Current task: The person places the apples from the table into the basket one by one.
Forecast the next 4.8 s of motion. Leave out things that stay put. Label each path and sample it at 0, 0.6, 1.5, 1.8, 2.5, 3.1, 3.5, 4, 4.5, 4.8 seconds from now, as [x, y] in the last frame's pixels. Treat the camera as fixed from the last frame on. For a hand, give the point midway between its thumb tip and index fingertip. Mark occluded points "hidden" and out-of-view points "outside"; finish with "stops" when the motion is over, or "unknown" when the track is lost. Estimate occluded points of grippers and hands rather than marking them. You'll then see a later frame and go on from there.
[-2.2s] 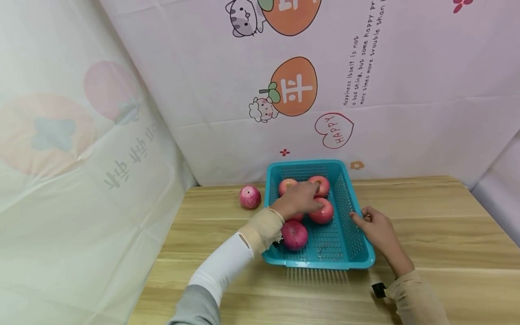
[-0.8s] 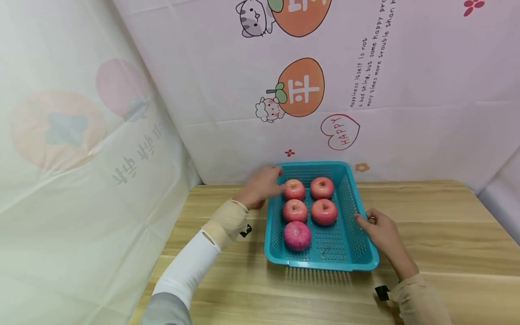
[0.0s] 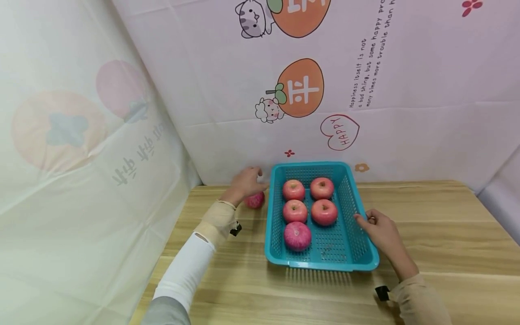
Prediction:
small purple-red onion: [255, 199] [255, 199] [255, 199] [255, 199] [256, 197] [256, 196] [255, 193] [253, 191] [252, 188] [253, 186]
left hand: [271, 181] [265, 185] [265, 189] [266, 190] [265, 194] [266, 194] [265, 191] [263, 187] stops

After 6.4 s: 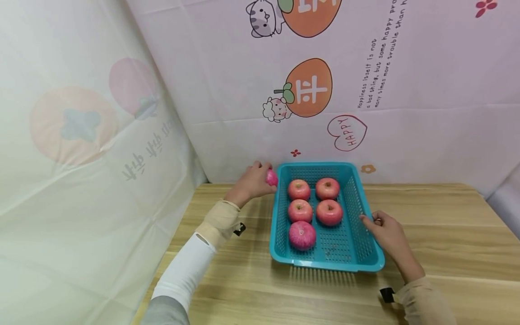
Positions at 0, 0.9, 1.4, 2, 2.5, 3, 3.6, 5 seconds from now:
small purple-red onion: [270, 179] [282, 181] [288, 183] [296, 184] [301, 186] [306, 187] [313, 191] [329, 204]
left hand: [280, 179] [292, 181] [299, 182] [307, 184] [312, 186] [317, 189] [325, 192] [340, 204]

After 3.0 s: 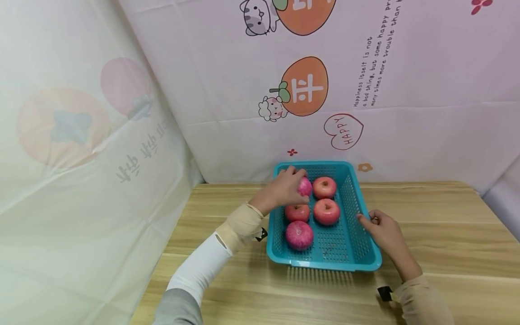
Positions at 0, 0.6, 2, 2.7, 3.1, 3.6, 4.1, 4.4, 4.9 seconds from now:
small purple-red onion: [303, 187] [310, 191] [326, 203] [332, 212] [335, 217] [338, 225] [341, 231] [341, 235] [341, 242]
left hand: [314, 189] [322, 191] [337, 203] [343, 213] [346, 220] [350, 228] [352, 234] [350, 239] [350, 246]

